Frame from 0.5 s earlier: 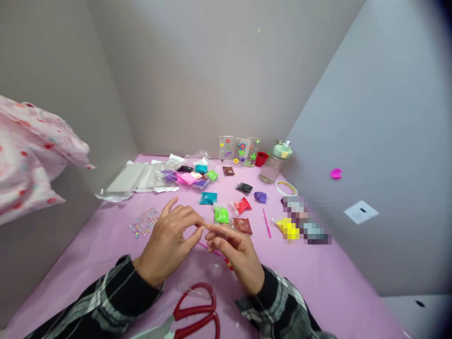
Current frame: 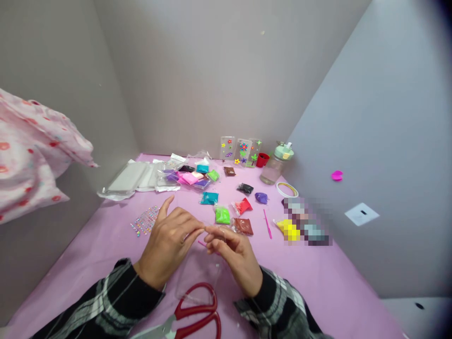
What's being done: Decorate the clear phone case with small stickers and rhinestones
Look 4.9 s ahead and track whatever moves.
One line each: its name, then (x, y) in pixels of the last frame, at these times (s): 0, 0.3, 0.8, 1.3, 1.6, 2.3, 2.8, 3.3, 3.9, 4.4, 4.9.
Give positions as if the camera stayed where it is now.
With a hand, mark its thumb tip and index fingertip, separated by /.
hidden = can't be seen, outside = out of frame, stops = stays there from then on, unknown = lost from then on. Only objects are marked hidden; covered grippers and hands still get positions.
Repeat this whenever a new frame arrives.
clear sheet of colorful rhinestones: (145, 221) (145, 221) (145, 221) (145, 221) (145, 221) (145, 221) (145, 220) (139, 221) (130, 222) (133, 221) (135, 221)
left hand: (201, 227)/(204, 231) (201, 228)/(202, 234) (174, 216)/(173, 221) (182, 234)/(182, 241) (175, 226)/(178, 233) (153, 222)/(145, 197) (143, 223)/(140, 209) (140, 212)/(140, 205) (134, 209)/(136, 203) stops
right hand: (212, 241)/(205, 231) (212, 241)/(205, 232) (217, 234)/(221, 212) (182, 237)/(178, 235) (186, 233)/(183, 238) (191, 229)/(191, 233) (191, 229)/(191, 233) (162, 216)/(159, 217) (158, 215)/(159, 218) (158, 217)/(161, 220) (158, 220)/(162, 222)

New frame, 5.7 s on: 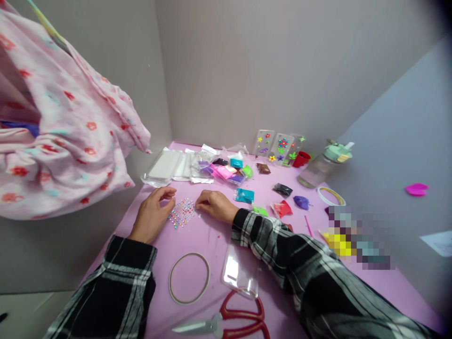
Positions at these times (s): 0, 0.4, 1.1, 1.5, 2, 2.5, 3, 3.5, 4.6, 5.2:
clear sheet of colorful rhinestones: (182, 214) (182, 213) (182, 213) (183, 213) (187, 212) (190, 208) (189, 207) (188, 207) (190, 213) (189, 214)
left hand: (175, 198)/(176, 192) (175, 199)/(176, 193) (175, 200)/(176, 195) (176, 201)/(177, 197) (192, 205)/(193, 204) (195, 203)/(197, 203) (193, 204)/(195, 205) (194, 206)/(194, 210) (192, 202)/(193, 206) (190, 200)/(192, 205)

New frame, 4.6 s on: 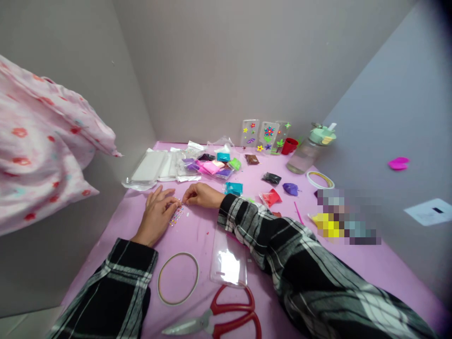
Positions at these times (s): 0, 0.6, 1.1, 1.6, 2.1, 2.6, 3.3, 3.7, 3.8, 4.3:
left hand: (178, 202)/(180, 206) (175, 201)/(179, 205) (176, 217)/(167, 188) (169, 204)/(170, 197) (166, 202)/(166, 203) (172, 206)/(177, 201) (171, 206)/(178, 199) (169, 205)/(175, 196) (168, 204)/(173, 196) (163, 202)/(167, 197)
right hand: (188, 203)/(183, 205) (188, 200)/(184, 205) (195, 194)/(190, 196) (190, 200)/(187, 201) (184, 201)/(183, 202) (177, 199)/(178, 201) (177, 196)/(179, 201) (183, 200)/(183, 204) (184, 203)/(183, 206) (185, 206)/(183, 209)

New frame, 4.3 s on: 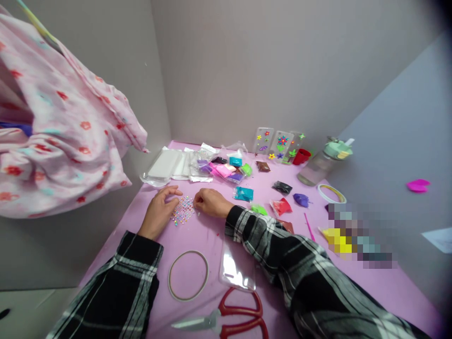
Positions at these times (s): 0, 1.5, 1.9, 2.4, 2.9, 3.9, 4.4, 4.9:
clear sheet of colorful rhinestones: (184, 211) (184, 210) (184, 211) (184, 210) (186, 211) (190, 204) stops
left hand: (178, 200)/(182, 195) (177, 200)/(180, 196) (178, 201)/(181, 195) (178, 202)/(181, 196) (179, 203)/(186, 202) (186, 209)/(197, 208) (187, 209)/(199, 206) (186, 207)/(195, 208)

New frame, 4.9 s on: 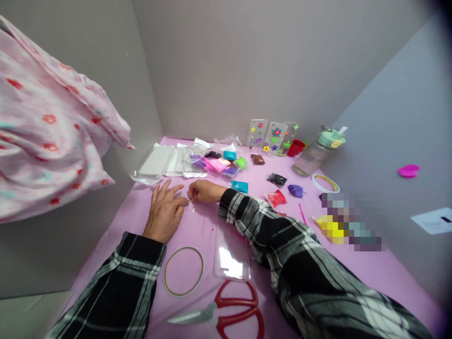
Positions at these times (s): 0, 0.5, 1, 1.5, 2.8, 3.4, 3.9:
clear sheet of colorful rhinestones: (183, 202) (180, 206) (179, 206) (178, 205) (144, 181) (158, 186) (163, 190)
left hand: (179, 204)/(189, 204) (169, 199)/(176, 196) (177, 216)/(168, 205) (180, 209)/(175, 191) (143, 183)/(140, 182) (163, 190)/(153, 176) (224, 244)/(225, 203)
right hand: (194, 201)/(190, 201) (193, 199)/(191, 200) (203, 198)/(194, 200) (201, 197)/(195, 196) (189, 221)/(189, 224) (235, 211)/(231, 215) (279, 245)/(268, 232)

